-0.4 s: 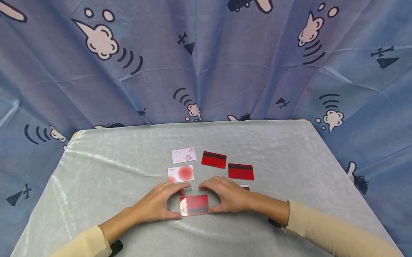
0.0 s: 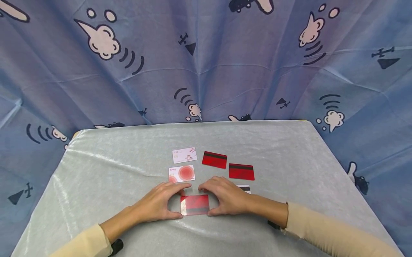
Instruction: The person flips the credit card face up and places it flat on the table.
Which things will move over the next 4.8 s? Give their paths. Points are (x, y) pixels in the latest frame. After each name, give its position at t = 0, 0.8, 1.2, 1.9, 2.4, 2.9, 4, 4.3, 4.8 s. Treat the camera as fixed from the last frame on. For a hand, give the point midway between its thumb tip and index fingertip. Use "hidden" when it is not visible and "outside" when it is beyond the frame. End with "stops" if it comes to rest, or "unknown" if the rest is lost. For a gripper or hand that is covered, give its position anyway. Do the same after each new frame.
red VIP card with magnetic stripe: (194, 205) (194, 205) (195, 204) (196, 202) (198, 201) (199, 201) (199, 200) (198, 199) (197, 193)
left hand: (194, 201) (194, 200) (194, 199) (198, 197) (201, 195) (202, 195) unknown
right hand: (209, 202) (209, 202) (209, 201) (209, 201) (209, 201) (209, 201) (204, 201) (204, 200) (203, 194)

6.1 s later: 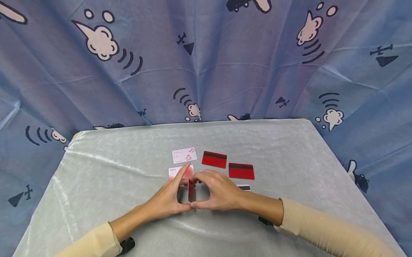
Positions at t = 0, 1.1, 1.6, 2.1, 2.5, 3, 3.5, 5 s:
left hand: (200, 185) (199, 185) (197, 184) (192, 183) (193, 184) (195, 187) (195, 188) (195, 193)
right hand: (197, 193) (194, 191) (198, 189) (204, 190) (209, 191) (211, 193) stops

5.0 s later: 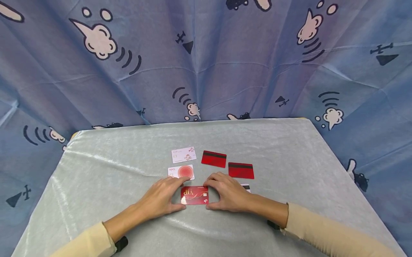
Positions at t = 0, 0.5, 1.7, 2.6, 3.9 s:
red VIP card with magnetic stripe: (194, 196) (186, 190) stops
pale pink card with magnetic stripe: (247, 188) (247, 188) (247, 188) (238, 193) (239, 192)
left hand: (195, 193) (202, 191) (230, 190) (237, 190) (239, 187)
right hand: (211, 196) (220, 194) (249, 193) stops

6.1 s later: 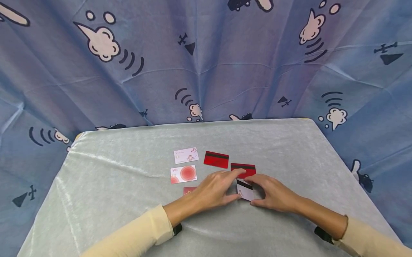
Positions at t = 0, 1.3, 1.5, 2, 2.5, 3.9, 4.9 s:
pale pink card with magnetic stripe: (245, 190) (245, 190) (246, 187) (244, 176) (241, 176) (237, 179) (237, 182)
left hand: (250, 183) (249, 183) (250, 180) (246, 177) (247, 175) (246, 175) (242, 177)
right hand: (253, 191) (250, 190) (251, 188) (249, 178) (245, 180) (242, 178) (246, 181)

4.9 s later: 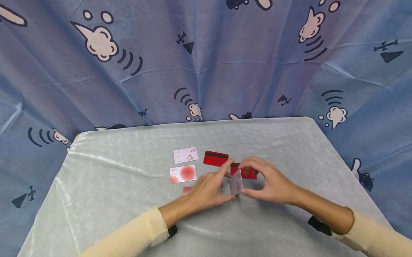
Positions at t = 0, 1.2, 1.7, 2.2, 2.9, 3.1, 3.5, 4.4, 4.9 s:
pale pink card with magnetic stripe: (236, 182) (235, 190) (235, 194) stops
left hand: (242, 177) (233, 184) (234, 187) (233, 190) (235, 180) (237, 174) (241, 167) (243, 165) (244, 164)
right hand: (245, 181) (253, 190) (253, 194) (251, 197) (255, 183) (257, 175) (259, 171) stops

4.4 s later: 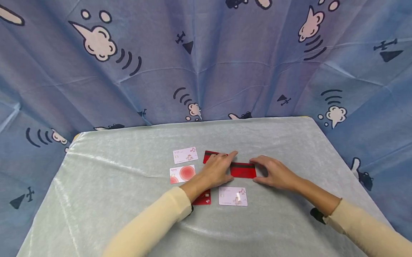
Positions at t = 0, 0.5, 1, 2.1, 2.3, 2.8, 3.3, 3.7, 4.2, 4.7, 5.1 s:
red card with magnetic stripe: (243, 171) (243, 171) (243, 170) (247, 167) (248, 167) (248, 167) (248, 166) (247, 166) (247, 166) (249, 160) (247, 155)
left hand: (243, 165) (243, 164) (243, 164) (250, 158) stops
right hand: (258, 170) (257, 170) (257, 170) (257, 169) (257, 169) (258, 170) (254, 168) (253, 168) (253, 168) (254, 162) (252, 158)

